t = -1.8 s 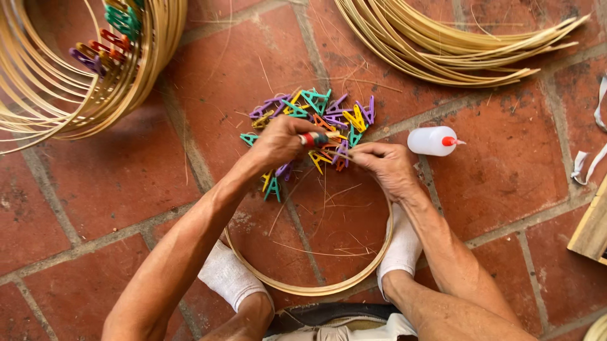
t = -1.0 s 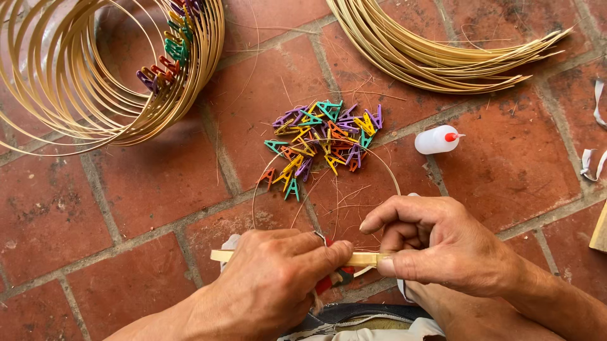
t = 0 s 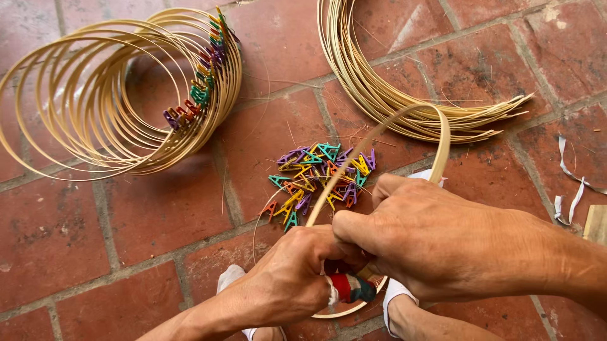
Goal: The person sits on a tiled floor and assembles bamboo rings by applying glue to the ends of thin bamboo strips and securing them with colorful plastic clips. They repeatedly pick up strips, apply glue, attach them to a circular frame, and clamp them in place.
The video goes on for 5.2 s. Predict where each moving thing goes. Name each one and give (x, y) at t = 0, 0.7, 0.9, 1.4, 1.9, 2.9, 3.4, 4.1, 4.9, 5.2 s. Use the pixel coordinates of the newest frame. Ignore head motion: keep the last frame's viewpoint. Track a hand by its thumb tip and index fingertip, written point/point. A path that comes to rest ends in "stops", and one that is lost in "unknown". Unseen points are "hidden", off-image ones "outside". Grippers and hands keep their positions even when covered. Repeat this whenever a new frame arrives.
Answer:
white glue bottle with red nozzle: (423, 176) (423, 176) (429, 168) (422, 203) (412, 216) (440, 163) (432, 177) stops
thin curved bamboo strip: (375, 194) (326, 167) (323, 167) (308, 167) (305, 184) (298, 185) (307, 188) (297, 202) (302, 203) (283, 206)
yellow plastic clip: (333, 200) (333, 200) (333, 200) (333, 200) (333, 200) (333, 200) (333, 200) (345, 222) (323, 268) (307, 276)
left hand: (333, 277)/(369, 265) (341, 250)/(334, 237) (339, 244)/(333, 221) (340, 252)/(336, 207) (341, 260)/(337, 214) (319, 265)/(317, 225) (328, 269)/(325, 240) (317, 281)/(311, 249) (319, 290)/(321, 255) (289, 298)/(289, 261)
right hand: (367, 272)/(365, 254) (422, 195)/(450, 171) (418, 174)/(442, 158) (427, 240)/(440, 181) (387, 266)/(398, 204) (432, 171)/(453, 148) (357, 214)/(363, 201) (357, 234)/(350, 220) (353, 278)/(334, 259) (378, 195)/(374, 186)

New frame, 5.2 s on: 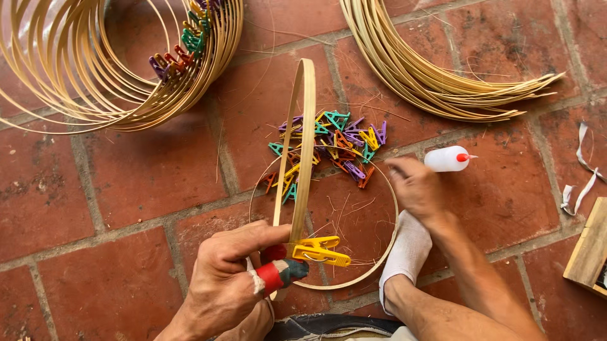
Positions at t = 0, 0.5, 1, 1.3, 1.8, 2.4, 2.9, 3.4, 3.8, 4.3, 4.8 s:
thin curved bamboo strip: (295, 175) (294, 172) (295, 181) (298, 194) (271, 222) (247, 204) outside (13, 19) hidden hidden hidden
thin curved bamboo strip: hidden hidden hidden hidden hidden hidden hidden hidden hidden (404, 69) (314, 29)
yellow plastic clip: (321, 252) (315, 254) (313, 262) (323, 276) (299, 286) (248, 270) (54, 63) hidden hidden hidden hidden
purple plastic clip: (354, 170) (333, 194) (355, 201) (301, 245) (281, 249) (225, 240) outside (121, 37) (116, 52) stops
left hand: (297, 272)/(299, 234) (290, 273)/(295, 237) (305, 269)/(312, 235) (303, 275)/(329, 249) (300, 285)/(308, 232) (250, 276)/(258, 240) outside (120, 58)/(121, 67) (89, 88)/(92, 78) (213, 176)/(219, 167) (248, 170)/(256, 164)
right hand: (388, 170)/(384, 160) (351, 205)/(346, 194) (364, 202)/(358, 197) (346, 271)/(325, 236) (276, 238)/(283, 221) (381, 179)/(364, 124) (490, 147)/(482, 144) (480, 113)/(478, 114) (472, 114)/(470, 118) (511, 103)/(504, 102) (513, 109)/(513, 112)

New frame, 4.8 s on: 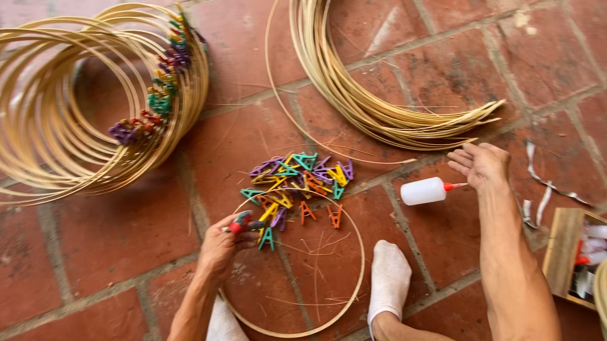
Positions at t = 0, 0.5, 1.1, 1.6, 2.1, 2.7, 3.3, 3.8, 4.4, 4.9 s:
white glue bottle with red nozzle: (425, 191) (436, 208) (444, 190) stops
thin curved bamboo strip: (294, 118) (294, 118) (294, 118) (296, 101) (223, 222) (231, 311) (235, 311) (281, 263) (290, 253) (281, 248)
left hand: (242, 219)/(249, 212) (224, 240)/(231, 227) (227, 244)/(233, 230) (250, 235)/(259, 230) (227, 195)/(235, 191) (179, 213)/(178, 198) (205, 210)/(204, 200) (215, 235)/(222, 227) (292, 225)/(297, 220) (279, 204)/(289, 202)
right hand: (466, 142)/(468, 143) (444, 194)/(466, 204) (401, 199)/(400, 195) (384, 140)/(388, 144) (397, 186)/(395, 177) (349, 212)/(345, 197) (338, 211)/(333, 202) (317, 214)/(313, 211) (315, 225)/(312, 221) (311, 210)/(308, 208)

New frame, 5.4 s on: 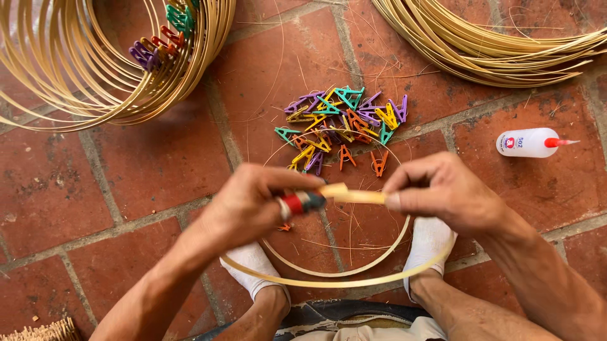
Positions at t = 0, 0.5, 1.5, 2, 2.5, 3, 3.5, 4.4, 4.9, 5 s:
white glue bottle with red nozzle: (528, 143) (528, 143) (528, 143) (538, 123) (499, 174) (527, 173) (492, 159) (455, 107) stops
thin curved bamboo strip: (337, 239) (324, 291) (334, 121) (335, 111) (342, 104) (353, 92) (348, 95) (319, 116) (343, 121) (347, 125)
orange plastic clip: (378, 164) (378, 164) (378, 164) (378, 164) (378, 164) (378, 164) (378, 164) (380, 165) (404, 218) (388, 226)
left hand: (305, 204)/(321, 186) (321, 321)/(355, 287) (349, 239)/(344, 220) (356, 220)/(349, 173) (372, 221)/(366, 167) (381, 209)/(379, 161) (378, 217)/(376, 162) (332, 234)/(328, 186) (355, 246)/(353, 199) (362, 252)/(362, 204)
right hand: (395, 201)/(387, 202) (405, 301)/(395, 298) (573, 164)/(590, 151) (515, 118)/(559, 108) (469, 208)/(497, 129) (492, 210)/(484, 155) (470, 187)/(492, 114) (392, 164)/(388, 155) (431, 235)/(411, 204) (414, 245)/(393, 214)

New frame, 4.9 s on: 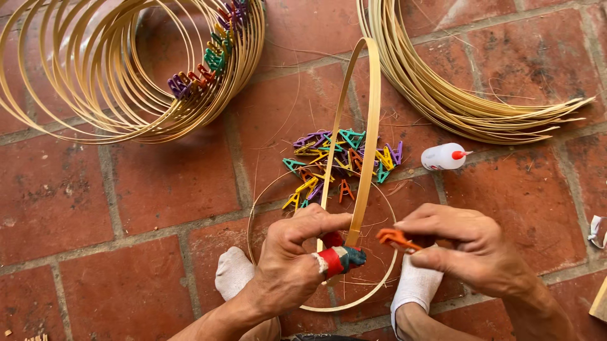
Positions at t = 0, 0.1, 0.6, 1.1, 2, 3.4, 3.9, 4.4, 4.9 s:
thin curved bamboo strip: (352, 156) (355, 160) (340, 147) (335, 153) (358, 188) (113, 60) hidden hidden hidden
thin curved bamboo strip: hidden hidden hidden hidden hidden (418, 104) (267, 261) (228, 313) (250, 330)
orange plastic clip: (398, 241) (385, 244) (364, 239) (360, 247) (388, 288) hidden hidden hidden hidden
orange plastic clip: (345, 190) (345, 190) (345, 190) (338, 215) (321, 243) (141, 102) stops
left hand: (356, 263)/(356, 221) (361, 268)/(364, 227) (335, 256)/(336, 218) (325, 258)/(330, 222) (347, 284)/(351, 258) (140, 125)/(139, 115) (234, 152)/(235, 141) (172, 211)/(143, 201) (196, 212)/(189, 200)
right hand: (420, 261)/(404, 233) (405, 267)/(388, 239) (374, 198)/(360, 185) (343, 231)/(351, 217) (337, 264)/(297, 188) (550, 126)/(584, 120) (451, 245)/(463, 216) (395, 217)/(393, 197) (393, 212)/(393, 196)

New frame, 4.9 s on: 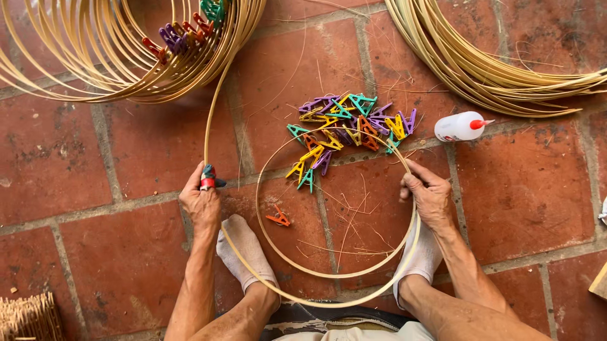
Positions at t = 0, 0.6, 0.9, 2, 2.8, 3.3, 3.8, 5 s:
thin curved bamboo strip: (266, 282) (292, 261) (290, 257) (332, 228) (338, 233) (347, 229) (335, 280) (367, 107)
left hand: (210, 172)/(204, 160) (237, 154)/(233, 142) (228, 162)/(223, 151) (350, 174)/(359, 173) (363, 182)/(372, 180) (320, 165)/(330, 154) (334, 302)/(371, 272) (366, 207)/(363, 192)
right hand: (407, 177)/(407, 161) (401, 172)/(400, 159) (407, 167)/(405, 155) (383, 194)/(380, 184) (383, 191)/(379, 188) (412, 211)/(409, 212) (393, 294)/(378, 274) (516, 135)/(526, 132)

